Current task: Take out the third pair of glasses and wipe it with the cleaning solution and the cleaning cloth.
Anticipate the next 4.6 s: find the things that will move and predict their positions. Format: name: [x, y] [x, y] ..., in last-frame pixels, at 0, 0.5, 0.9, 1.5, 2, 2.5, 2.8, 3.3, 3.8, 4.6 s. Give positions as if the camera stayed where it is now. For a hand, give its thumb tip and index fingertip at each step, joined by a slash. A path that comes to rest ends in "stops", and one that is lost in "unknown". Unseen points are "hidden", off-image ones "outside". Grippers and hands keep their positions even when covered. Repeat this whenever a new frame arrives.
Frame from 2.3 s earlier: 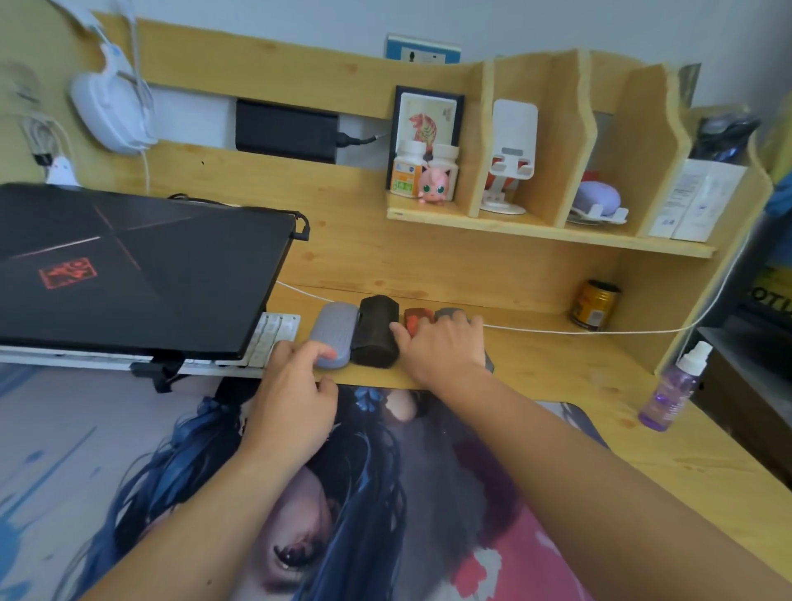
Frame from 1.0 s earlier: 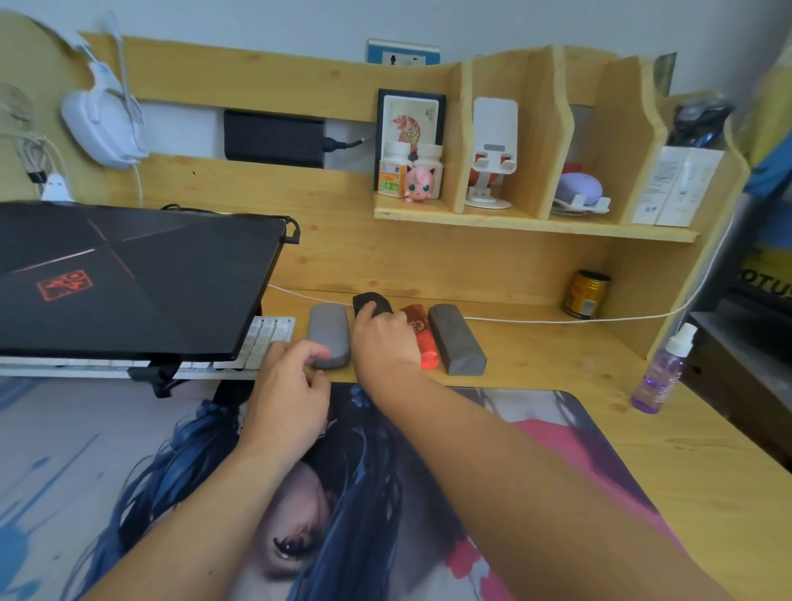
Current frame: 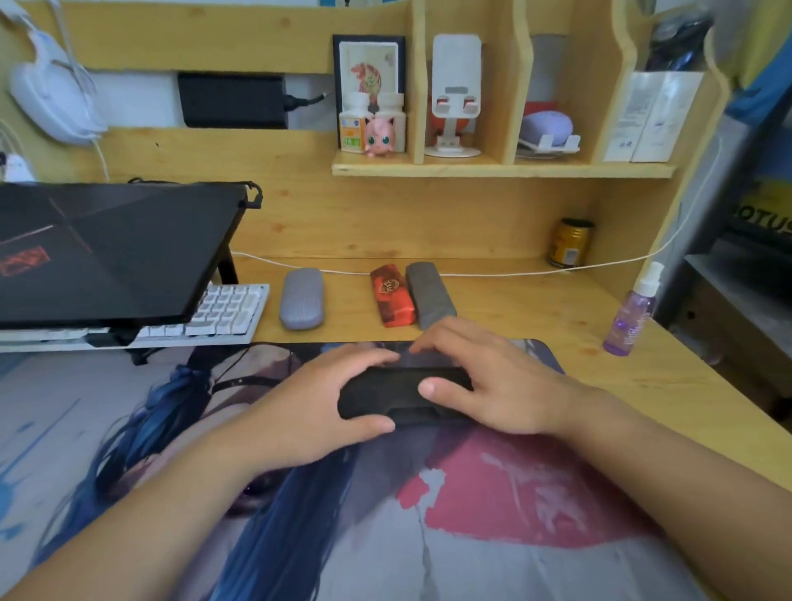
black glasses case with grey lining: [403, 394] [422, 361] [412, 367] [393, 360] [392, 355] [359, 357] [357, 364] [403, 342] stops
clear-framed glasses: hidden [419, 376] [401, 371] [499, 327] [515, 346] stops
light blue cleaning cloth: hidden hidden hidden [391, 375] [391, 375] [345, 379] [368, 343] [384, 365] [386, 370] [340, 402]
left hand: [393, 423]/[400, 355] [405, 415]/[370, 284] [406, 414]/[378, 295] [375, 406]/[353, 293] [371, 416]/[363, 297] [375, 419]/[359, 287] [344, 408]/[338, 286] [366, 330]/[372, 343] [383, 345]/[383, 348] [287, 296]/[303, 294]
right hand: [418, 381]/[409, 348] [467, 302]/[460, 301] [422, 372]/[421, 371] [545, 359]/[535, 360] [494, 335]/[484, 335] [366, 371]/[373, 361] [370, 329]/[384, 334] [403, 321]/[405, 336] [407, 329]/[400, 339] [375, 391]/[370, 374]

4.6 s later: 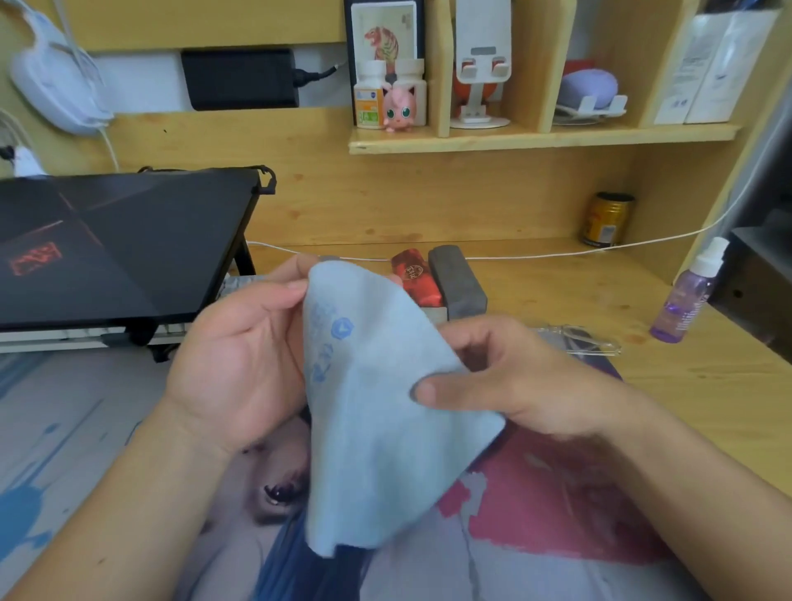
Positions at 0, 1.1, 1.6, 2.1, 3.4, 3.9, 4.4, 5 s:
clear-framed glasses: [573, 341] [573, 341] [577, 333] [534, 280] [540, 289] [516, 313] [493, 300] [435, 292]
light blue cleaning cloth: [377, 409] [417, 461] stops
purple spray bottle: [687, 295] [687, 295] [687, 295] [687, 295] [687, 295] [687, 295] [691, 282] [509, 329]
left hand: [314, 290]/[331, 288] [362, 319]/[353, 343] [428, 314]/[426, 327] [434, 316]/[448, 293] [426, 303]/[425, 286] [425, 314]/[439, 309] [409, 308]/[424, 298] [357, 282]/[368, 278]
right hand: [412, 393]/[403, 372] [589, 298]/[585, 307] [593, 343]/[605, 348] [549, 285]/[552, 300] [567, 248]/[559, 263] [543, 273]/[528, 277] [697, 239]/[674, 245] [518, 282]/[496, 295]

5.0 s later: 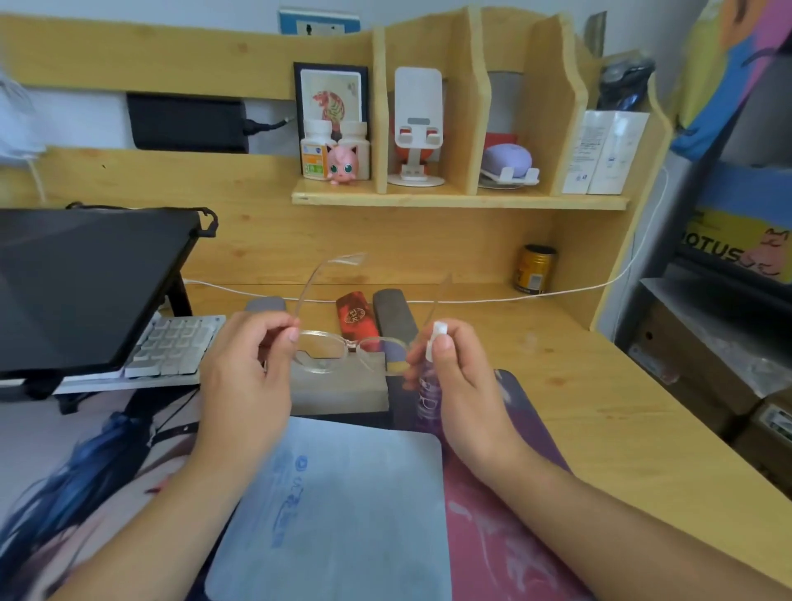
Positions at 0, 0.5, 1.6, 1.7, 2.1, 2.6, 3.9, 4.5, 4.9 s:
clear-framed glasses: [353, 347] [350, 329] [370, 325] [372, 326] [374, 332] [371, 333] [376, 336] [386, 341] [383, 340]
purple spray bottle: [431, 378] [439, 387] [448, 405] [445, 412] [457, 388] [445, 377] [459, 395] [460, 411] [470, 408]
left hand: [288, 330]/[299, 327] [305, 336]/[311, 335] [305, 335]/[312, 333] [307, 336]/[314, 333] [312, 338]/[321, 335] [307, 335]/[314, 334] [311, 338]/[322, 335] [321, 338]/[330, 334] [318, 336]/[329, 335]
right hand: [440, 332]/[422, 344] [440, 344]/[445, 345] [479, 311]/[430, 383] [473, 311]/[438, 395] [460, 319]/[442, 360] [432, 362]/[424, 340] [481, 310]/[445, 371] [443, 326]/[445, 397] [457, 316]/[457, 394]

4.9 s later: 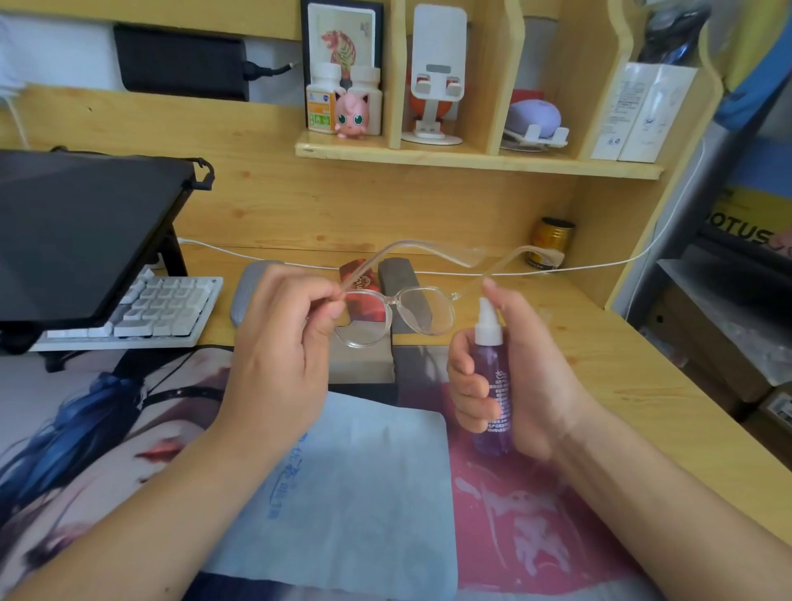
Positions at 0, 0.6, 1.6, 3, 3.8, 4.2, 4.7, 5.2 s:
clear-framed glasses: [392, 306] [407, 301] [421, 320] [401, 312] [370, 286] [367, 289] [401, 333] [407, 372]
light blue cleaning cloth: [344, 489] [344, 489] [344, 489] [344, 489] [344, 489] [352, 490] [549, 330] [456, 388]
purple spray bottle: [491, 382] [449, 395] [428, 405] [615, 319] stops
left hand: [321, 298]/[334, 297] [342, 294]/[349, 295] [346, 322]/[356, 319] [326, 322]/[335, 319] [291, 297]/[305, 293] [286, 289]/[300, 283] [318, 281]/[337, 271] [351, 310]/[372, 308]
right hand: [476, 283]/[472, 367] [414, 300]/[420, 387] [412, 338]/[412, 418] [606, 292]/[602, 297] [396, 384]/[414, 402] [419, 396]/[435, 404] [577, 241]/[575, 235] [460, 342]/[468, 369]

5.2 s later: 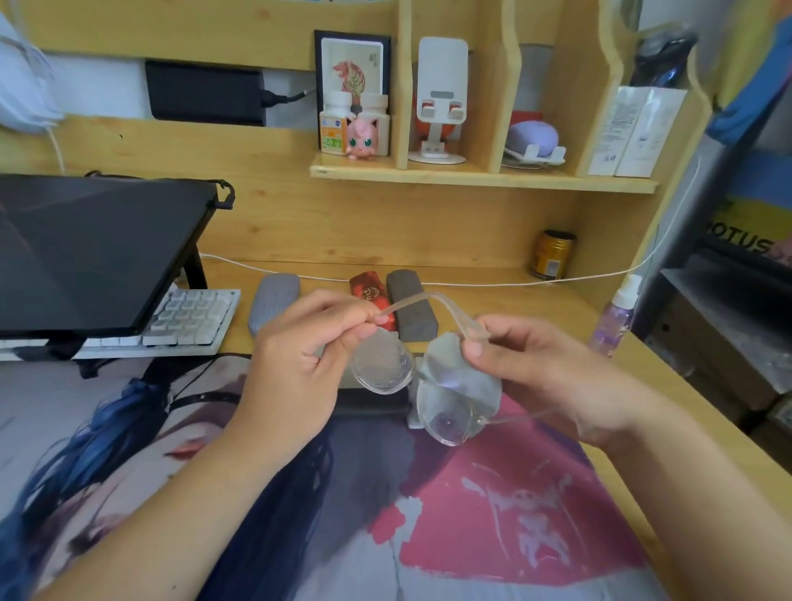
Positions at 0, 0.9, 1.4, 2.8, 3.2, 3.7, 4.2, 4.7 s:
clear-framed glasses: [415, 375] [409, 447] [399, 423] [413, 381] [414, 392] [406, 391] stops
light blue cleaning cloth: [458, 384] [390, 474] [382, 425] [445, 434] [444, 448] [457, 463] [440, 471] [445, 478]
left hand: [363, 319]/[382, 316] [384, 341]/[399, 343] [359, 332]/[379, 334] [361, 313]/[377, 311] [365, 318]/[379, 312] [359, 311]/[374, 307] [357, 307]/[370, 305] [354, 304]/[365, 297]
right hand: [463, 347]/[471, 373] [409, 456]/[390, 446] [413, 407]/[405, 409] [422, 393]/[432, 412] [422, 402]/[432, 424] [423, 428]/[425, 431] [421, 438]/[408, 431] [395, 427]/[419, 444]

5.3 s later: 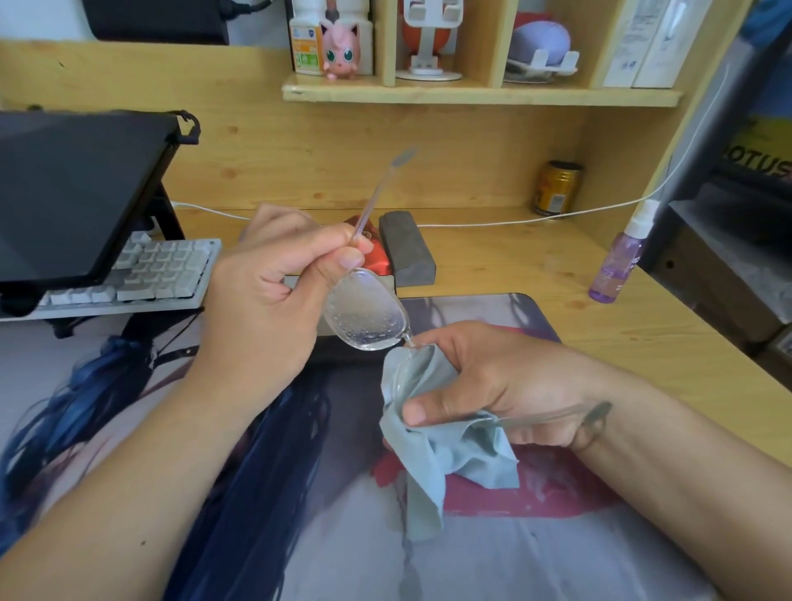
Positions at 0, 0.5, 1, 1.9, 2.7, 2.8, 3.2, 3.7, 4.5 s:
clear-framed glasses: [407, 340] [400, 318] [394, 313] [400, 318] [403, 325] [402, 321] [402, 325] [412, 335] [402, 320]
light blue cleaning cloth: [439, 434] [431, 411] [431, 405] [437, 397] [442, 414] [446, 416] [449, 428] [441, 432] [445, 408]
left hand: [355, 244]/[370, 240] [339, 234]/[352, 231] [332, 233]/[345, 226] [330, 229]/[341, 231] [341, 233]/[352, 237] [336, 234]/[347, 230] [343, 239]/[357, 232] [353, 245]/[366, 243] [338, 240]/[353, 227]
right hand: [407, 423]/[395, 401] [392, 354]/[381, 361] [403, 309]/[387, 356] [429, 394]/[411, 380] [418, 375]/[433, 393] [423, 372]/[422, 382] [434, 386]/[417, 368] [415, 365]/[417, 380] [411, 353]/[395, 354]

